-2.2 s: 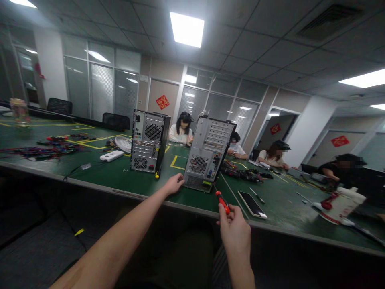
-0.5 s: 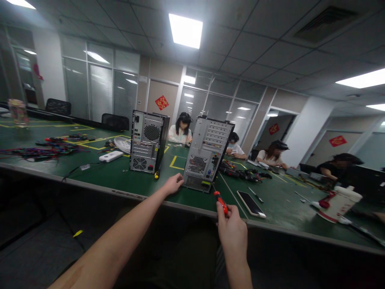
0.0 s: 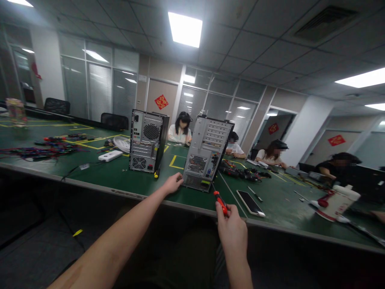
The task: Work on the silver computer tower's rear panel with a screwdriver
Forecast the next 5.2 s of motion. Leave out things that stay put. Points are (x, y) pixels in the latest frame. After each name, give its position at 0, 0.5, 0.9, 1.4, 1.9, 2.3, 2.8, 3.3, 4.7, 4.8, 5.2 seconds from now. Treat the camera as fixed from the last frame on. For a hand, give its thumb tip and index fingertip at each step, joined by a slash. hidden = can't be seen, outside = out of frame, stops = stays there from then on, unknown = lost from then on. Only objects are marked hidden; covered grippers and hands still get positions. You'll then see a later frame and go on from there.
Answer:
right hand: (218, 205)/(222, 208) (219, 204)/(222, 206) (220, 207)/(222, 202) (223, 207)/(223, 197) (220, 202)/(220, 206) (222, 207)/(221, 198) (222, 202)/(224, 201) (221, 206)/(224, 202) (223, 207)/(224, 202) (224, 208)/(223, 201) (219, 203)/(221, 206)

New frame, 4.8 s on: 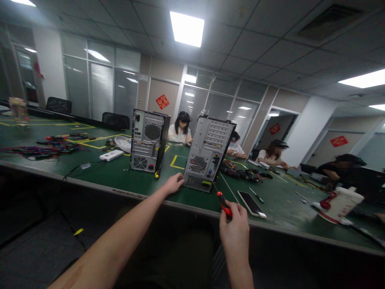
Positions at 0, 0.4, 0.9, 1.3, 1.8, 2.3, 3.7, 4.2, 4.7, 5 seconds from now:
right hand: (225, 209)/(224, 202) (220, 204)/(222, 207) (221, 205)/(223, 201) (225, 209)/(222, 200) (220, 204)/(225, 204) (220, 204)/(222, 207) (223, 206)/(222, 203) (219, 204)/(221, 202) (223, 212)/(217, 204) (221, 207)/(220, 201)

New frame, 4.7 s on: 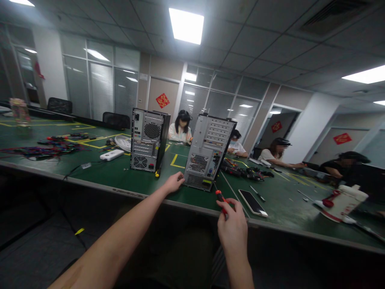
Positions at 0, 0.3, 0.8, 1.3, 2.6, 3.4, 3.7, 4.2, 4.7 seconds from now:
right hand: (224, 211)/(217, 203) (221, 206)/(221, 200) (226, 208)/(223, 200) (223, 204)/(224, 199) (224, 208)/(222, 199) (224, 208)/(222, 203) (221, 203)/(223, 207) (221, 203)/(222, 206) (223, 208)/(220, 202)

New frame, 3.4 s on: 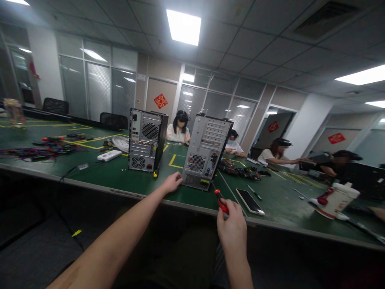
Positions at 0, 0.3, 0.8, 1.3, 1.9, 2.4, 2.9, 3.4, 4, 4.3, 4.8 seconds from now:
right hand: (222, 207)/(220, 202) (219, 202)/(220, 206) (218, 201)/(220, 205) (221, 207)/(217, 200) (219, 201)/(219, 209) (216, 204)/(219, 207) (216, 205)/(219, 199) (220, 200)/(220, 208) (216, 203)/(220, 201) (221, 199)/(222, 205) (220, 206)/(220, 197)

